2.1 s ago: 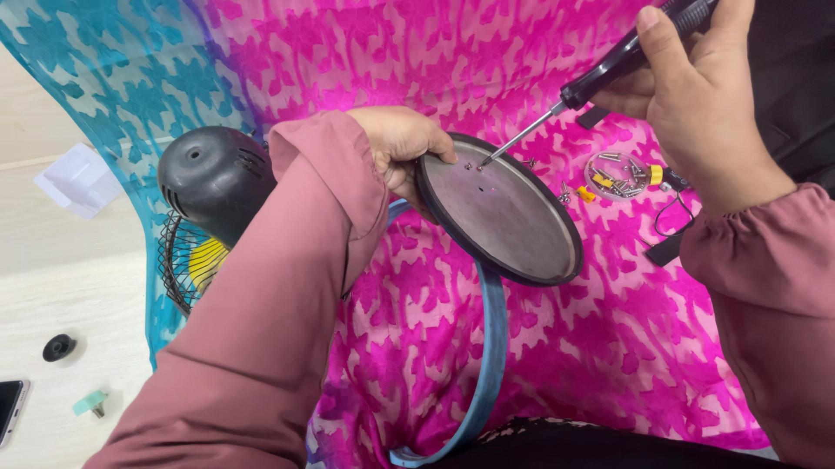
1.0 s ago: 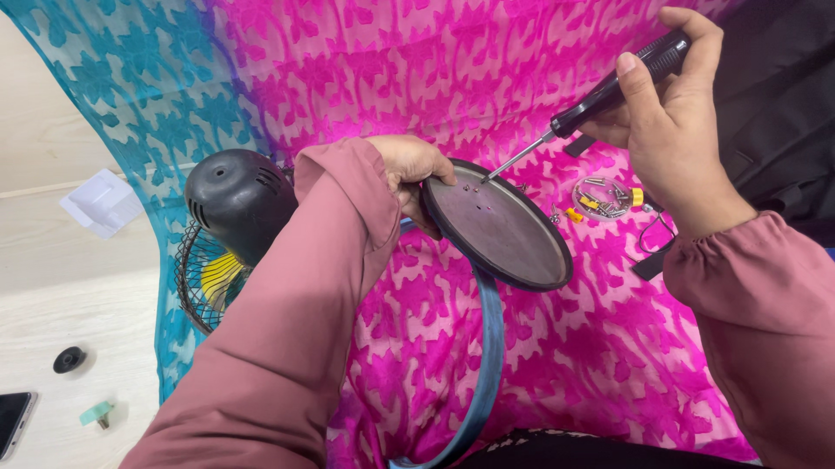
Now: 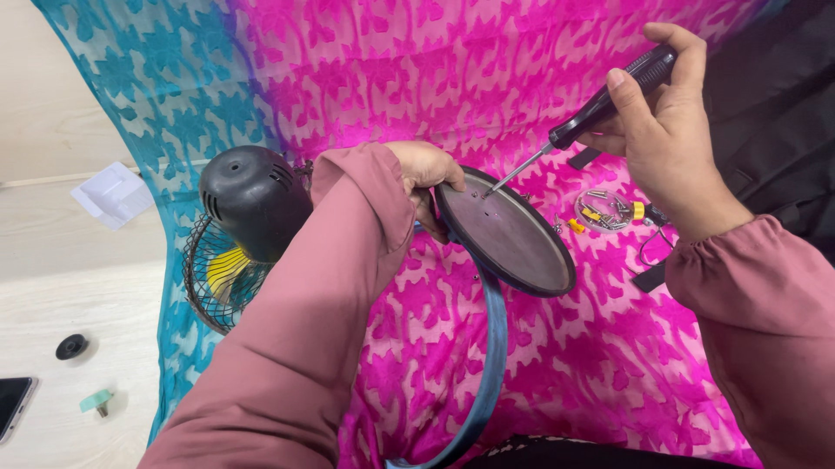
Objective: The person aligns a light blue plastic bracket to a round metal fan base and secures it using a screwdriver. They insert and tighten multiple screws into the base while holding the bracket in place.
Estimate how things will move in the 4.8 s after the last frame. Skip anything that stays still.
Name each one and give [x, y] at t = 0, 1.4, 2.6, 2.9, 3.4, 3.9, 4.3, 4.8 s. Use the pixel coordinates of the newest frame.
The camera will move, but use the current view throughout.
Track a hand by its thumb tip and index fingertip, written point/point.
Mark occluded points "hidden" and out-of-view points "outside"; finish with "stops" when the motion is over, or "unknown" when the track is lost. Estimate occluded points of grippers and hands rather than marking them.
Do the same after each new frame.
round metal fan base: [506, 232] [542, 240] [534, 236] [533, 235] [533, 239] [535, 249] [530, 243] [526, 226]
light blue curved plastic bracket: [496, 326] [529, 312] [519, 312] [518, 312] [518, 314] [519, 324] [513, 322] [508, 310]
black-handled screwdriver: [587, 117] [625, 124] [624, 123] [611, 129] [598, 124] [600, 132] [667, 122] [590, 218]
left hand: [464, 187]/[461, 198] [497, 189]/[492, 185] [479, 189]/[470, 189] [479, 190]/[472, 190] [480, 193]/[474, 193] [486, 195]/[480, 199] [483, 193]/[478, 197] [467, 134]/[466, 165]
right hand: [616, 76]/[647, 38] [669, 76]/[698, 40] [681, 79]/[702, 48] [658, 86]/[685, 54] [636, 80]/[663, 46] [631, 78]/[662, 49] [711, 89]/[718, 85] [522, 190]/[542, 198]

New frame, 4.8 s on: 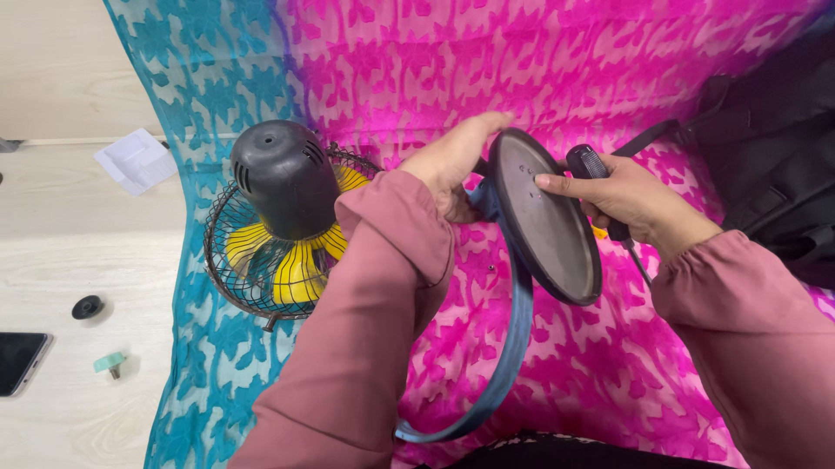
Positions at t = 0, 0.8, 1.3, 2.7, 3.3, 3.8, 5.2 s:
round metal fan base: [547, 218] [540, 188] [552, 189] [536, 186] [529, 165] [527, 167] [536, 165]
light blue curved plastic bracket: [521, 297] [509, 271] [523, 264] [509, 268] [501, 265] [500, 268] [495, 257]
black-handled screwdriver: [611, 215] [616, 211] [603, 206] [582, 192] [603, 145] [600, 136] [600, 156]
left hand: [498, 121]/[493, 154] [468, 134]/[489, 138] [490, 149]/[503, 138] [487, 135]/[485, 131] [493, 146]/[491, 135] [487, 150]/[500, 135] [489, 138]/[485, 133]
right hand: [546, 181]/[564, 193] [553, 156]/[573, 187] [551, 153]/[585, 154] [544, 156]/[545, 137] [549, 147]/[572, 134] [542, 143]/[576, 108] [546, 149]/[576, 128]

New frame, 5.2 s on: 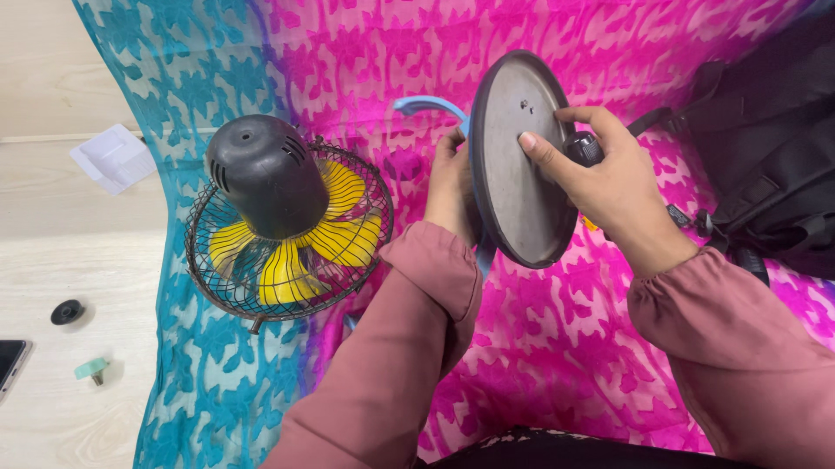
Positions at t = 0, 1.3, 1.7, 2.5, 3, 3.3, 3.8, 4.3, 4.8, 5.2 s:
round metal fan base: [522, 162] [513, 151] [510, 153] [491, 149] [484, 146] [473, 133] [466, 129] stops
light blue curved plastic bracket: [484, 255] [475, 249] [471, 251] [453, 256] [450, 257] [443, 246] [441, 239] stops
black-handled screwdriver: [586, 151] [585, 152] [625, 202] [597, 242] [510, 262] [501, 281] [548, 278] [582, 340] [589, 293] [610, 304]
small metal screw: hidden hidden hidden [545, 200] [540, 194] [535, 176] [530, 171] stops
left hand: [475, 134]/[471, 129] [483, 129]/[476, 151] [478, 131]/[473, 150] [454, 132]/[450, 148] [447, 137]/[442, 148] [429, 120]/[428, 133] [422, 117]/[426, 129] [423, 117]/[430, 120] stops
right hand: [531, 146]/[561, 123] [521, 146]/[555, 124] [579, 121]/[588, 125] [568, 257]/[572, 253] [486, 264]/[487, 247] [477, 297]/[460, 268] [519, 291]/[515, 274] [539, 352]/[503, 344] [541, 259]/[525, 250] [550, 287]/[557, 296]

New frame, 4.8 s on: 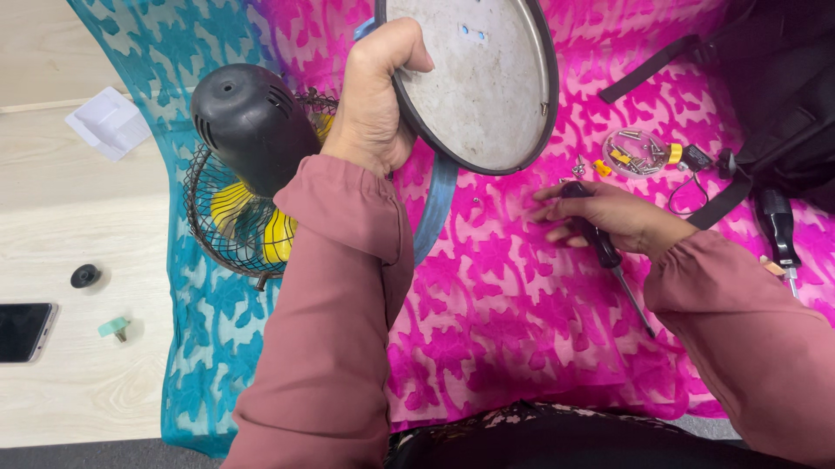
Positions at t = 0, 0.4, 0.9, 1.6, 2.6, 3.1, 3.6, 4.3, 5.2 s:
round metal fan base: [468, 63] [464, 58] [453, 37] [445, 31] [463, 45] [469, 50] [468, 52] [476, 65] [515, 45]
light blue curved plastic bracket: [441, 193] [438, 189] [432, 179] [421, 174] [437, 181] [439, 189] [431, 200] [446, 216] [467, 205]
black-handled screwdriver: [603, 245] [625, 256] [507, 230] [563, 183] [607, 189] stops
small metal screw: [544, 108] [541, 104] [537, 81] [534, 55] [540, 85] [545, 91] hidden hidden outside
left hand: [416, 48]/[428, 50] [412, 47]/[420, 46] [391, 20]/[404, 22] [363, 3]/[368, 10] [412, 38]/[419, 50] [414, 52]/[430, 51] [400, 56]/[422, 50] outside outside
right hand: [552, 209]/[534, 199] [560, 238]/[568, 248] [480, 251]/[485, 225] [531, 190]/[549, 184] [543, 108]/[546, 76] [550, 98]/[551, 86] outside outside outside

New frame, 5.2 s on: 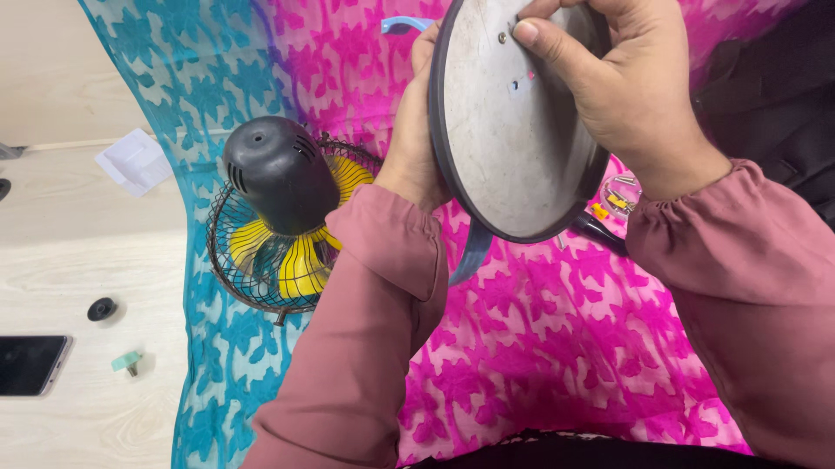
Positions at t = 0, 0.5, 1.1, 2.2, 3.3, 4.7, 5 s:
round metal fan base: [519, 111] [521, 115] [529, 112] [506, 116] [492, 114] [508, 106] [507, 112]
light blue curved plastic bracket: [476, 245] [492, 258] [513, 254] hidden hidden [483, 228] [478, 228]
small metal screw: [514, 26] [523, 38] [524, 30] [543, 47] [528, 53] [538, 30] [536, 29]
left hand: [437, 45]/[460, 22] [464, 50]/[498, 40] outside/[507, 24] [494, 35]/[502, 42] outside/[529, 29] [498, 28]/[508, 44] [501, 32]/[511, 50]
right hand: [524, 33]/[531, 30] [532, 47]/[546, 16] [533, 47]/[545, 13] [552, 56]/[564, 45] [536, 66]/[542, 49] [549, 48]/[556, 24] [563, 26]/[575, 12]

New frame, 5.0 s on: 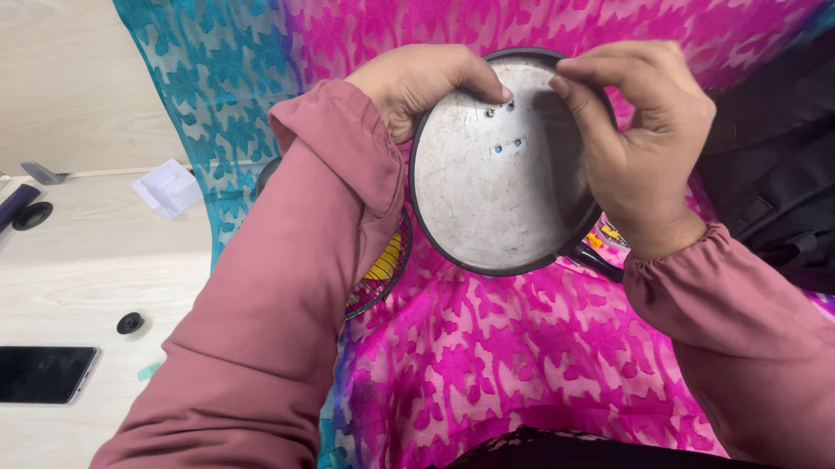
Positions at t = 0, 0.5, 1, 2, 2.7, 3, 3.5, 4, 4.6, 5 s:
round metal fan base: [510, 162] [519, 159] [511, 159] [505, 163] [507, 168] [501, 172] [504, 170] [505, 173] [499, 175] [496, 175]
light blue curved plastic bracket: [485, 271] [478, 271] [478, 272] hidden hidden hidden [411, 51] stops
black-handled screwdriver: [601, 266] [601, 266] [601, 266] [601, 266] [601, 266] [601, 266] [601, 266] [601, 266] [583, 258] [605, 198]
small metal screw: [534, 89] [530, 89] [515, 107] [510, 111] [507, 114] [506, 116] [510, 114] [507, 120] [503, 125] [499, 124]
left hand: [502, 91]/[512, 105] [506, 91]/[514, 102] [503, 89]/[509, 99] [500, 91]/[498, 102] [505, 97]/[505, 103] [503, 105]/[499, 108] [504, 104]/[498, 107] [502, 105]/[494, 107] stops
right hand: [559, 88]/[569, 76] [543, 97]/[547, 86] [533, 120]/[532, 115] [523, 115]/[526, 101] [519, 118]/[521, 108] [520, 117]/[522, 114] [527, 118]/[524, 112] [623, 79]/[614, 66] [568, 273]/[588, 244] [594, 198]/[619, 191]

